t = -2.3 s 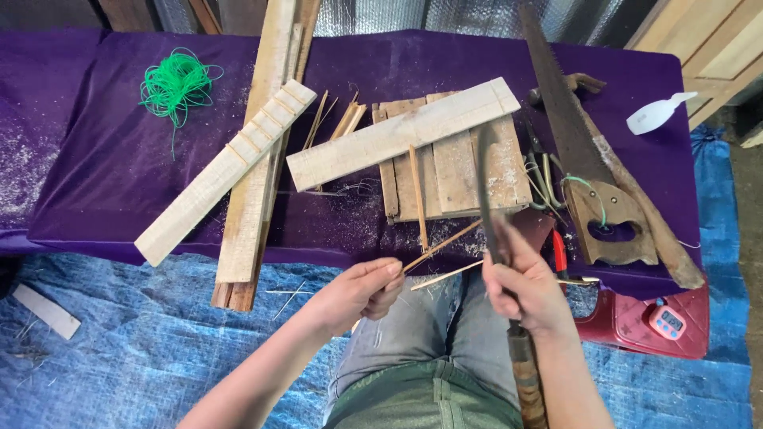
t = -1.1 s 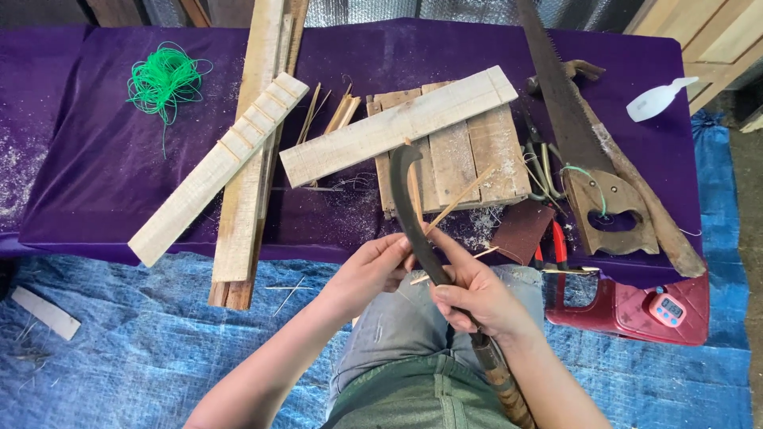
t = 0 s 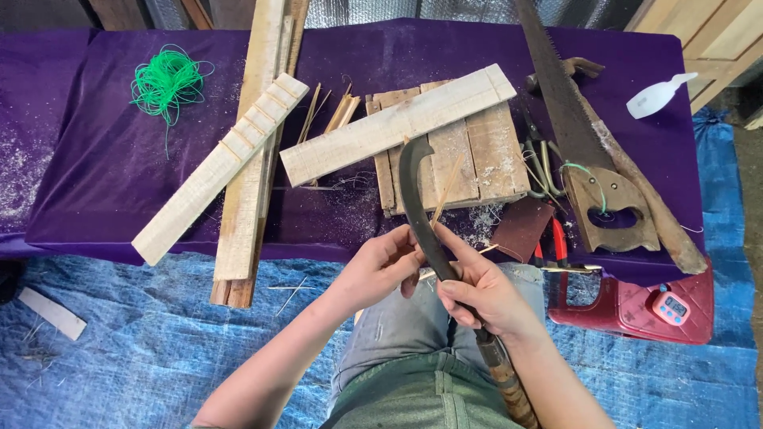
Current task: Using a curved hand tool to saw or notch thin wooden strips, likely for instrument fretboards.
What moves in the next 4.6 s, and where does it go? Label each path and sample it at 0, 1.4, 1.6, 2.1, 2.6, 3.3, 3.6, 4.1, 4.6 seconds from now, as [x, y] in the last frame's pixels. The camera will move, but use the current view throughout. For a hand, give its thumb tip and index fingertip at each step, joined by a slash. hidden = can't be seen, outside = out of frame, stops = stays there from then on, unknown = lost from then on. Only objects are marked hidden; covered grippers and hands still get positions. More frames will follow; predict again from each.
curved billhook knife with wooden handle: [453, 284] [444, 285] [444, 286] [514, 274] [479, 275] [481, 275] [443, 283] [438, 287] [460, 280]
thin wooden strip: [436, 218] [454, 217] [451, 220] [419, 238] [437, 236] [385, 234] [431, 237] [420, 241] [432, 253]
left hand: [422, 258]/[424, 263] [415, 238]/[434, 249] [410, 249]/[426, 241] [381, 265]/[387, 267] [393, 257]/[409, 269] [368, 250]/[381, 254] [393, 262]/[402, 273] [404, 248]/[411, 261] [412, 263]/[417, 273]
right hand: [440, 289]/[435, 226] [430, 295]/[430, 222] [432, 297]/[429, 224] [501, 258]/[504, 194] [467, 275]/[466, 207] [470, 272]/[467, 216] [431, 292]/[423, 232] [425, 294]/[420, 231] [451, 285]/[443, 229]

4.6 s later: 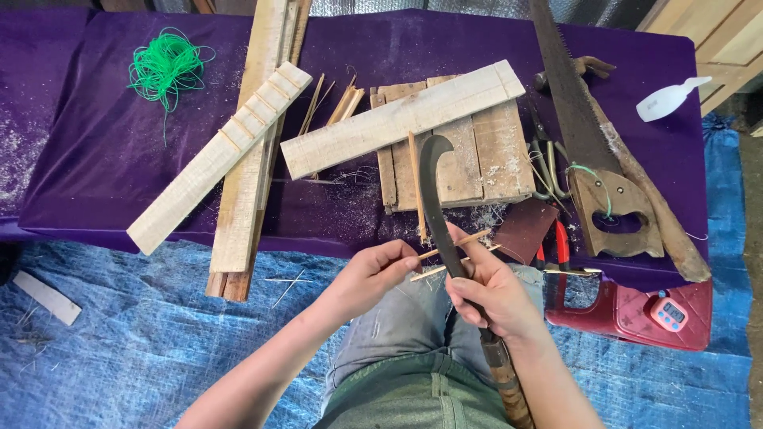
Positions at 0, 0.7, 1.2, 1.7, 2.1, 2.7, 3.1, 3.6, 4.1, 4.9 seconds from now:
curved billhook knife with wooden handle: [461, 281] [513, 278] [449, 287] [455, 288] [526, 275] [449, 281] [492, 275] [491, 279] [451, 279] [479, 276]
thin wooden strip: [434, 253] [409, 235] [429, 238] [433, 234] [416, 244] [440, 228] [415, 232] [402, 201] [424, 227] [419, 236]
left hand: [414, 263]/[418, 272] [389, 245]/[405, 249] [412, 251]/[424, 245] [422, 250]/[430, 238] [391, 259]/[403, 246] [411, 243]/[419, 243] [395, 246]/[401, 239] [419, 211]/[429, 199] [424, 239]/[429, 239] [396, 242]/[411, 247]
right hand: [452, 286]/[446, 229] [499, 269]/[496, 211] [438, 295]/[436, 225] [441, 297]/[446, 222] [507, 257]/[517, 188] [433, 283]/[432, 216] [478, 268]/[473, 225] [482, 262]/[454, 210] [436, 278]/[436, 205] [464, 267]/[462, 199]

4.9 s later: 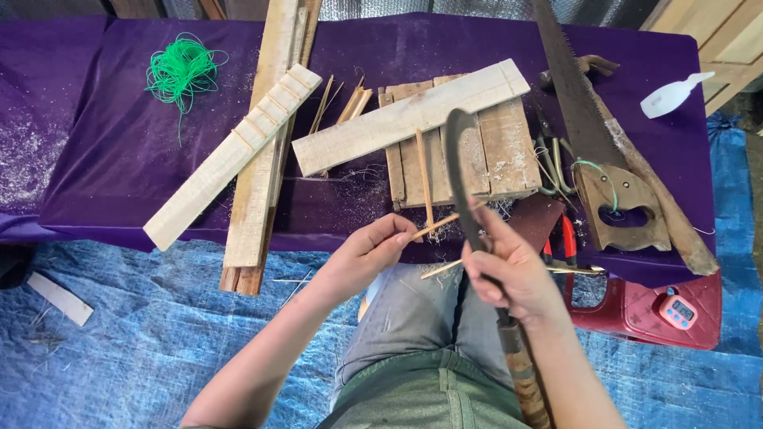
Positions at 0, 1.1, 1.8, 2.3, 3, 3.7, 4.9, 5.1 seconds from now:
curved billhook knife with wooden handle: [486, 268] [473, 276] [485, 271] [479, 277] [504, 276] [465, 279] [488, 278] [464, 281]
thin wooden strip: [427, 230] [450, 222] [450, 224] [452, 216] [455, 226] [455, 220] [458, 224] [463, 217]
left hand: [404, 235]/[419, 240] [423, 229]/[420, 251] [423, 233]/[417, 253] [429, 229]/[438, 237] [427, 245]/[431, 245] [429, 242]/[435, 233] [433, 242]/[435, 231] [438, 235]/[446, 230]
right hand: [471, 259]/[469, 194] [462, 273]/[457, 207] [471, 273]/[470, 206] [467, 272]/[467, 212] [482, 265]/[477, 207] [449, 283]/[451, 212] [472, 278]/[474, 212] [446, 286]/[449, 217]

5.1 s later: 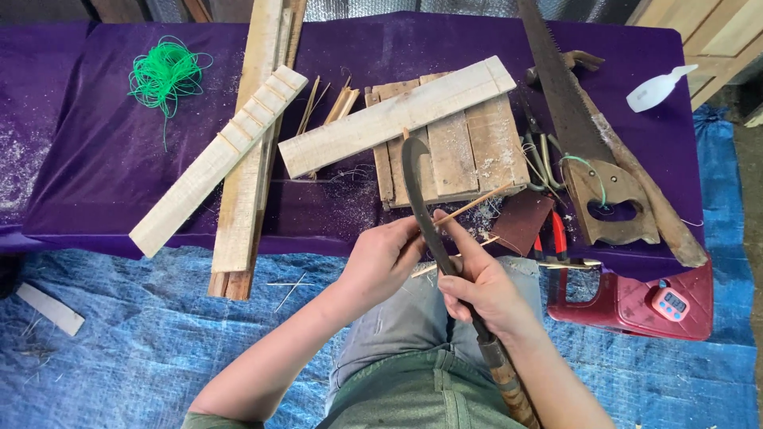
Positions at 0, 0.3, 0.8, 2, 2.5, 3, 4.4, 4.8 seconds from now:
curved billhook knife with wooden handle: [454, 280] [480, 273] [457, 278] [486, 272] [520, 271] [548, 259] [500, 272] [498, 270]
thin wooden strip: [452, 216] [442, 223] [443, 224] [439, 231] [431, 226] [416, 226] [443, 203] [466, 220]
left hand: [426, 234]/[435, 228] [412, 244]/[424, 241] [416, 241]/[429, 236] [408, 249]/[421, 239] [399, 250]/[416, 245] [388, 246]/[415, 252] [428, 199]/[430, 192] [431, 240]/[441, 231]
right hand: [436, 285]/[438, 216] [467, 269]/[466, 210] [443, 284]/[441, 218] [467, 274]/[473, 202] [496, 270]/[499, 198] [543, 244]/[542, 177] [494, 271]/[463, 212] [485, 263]/[474, 204]

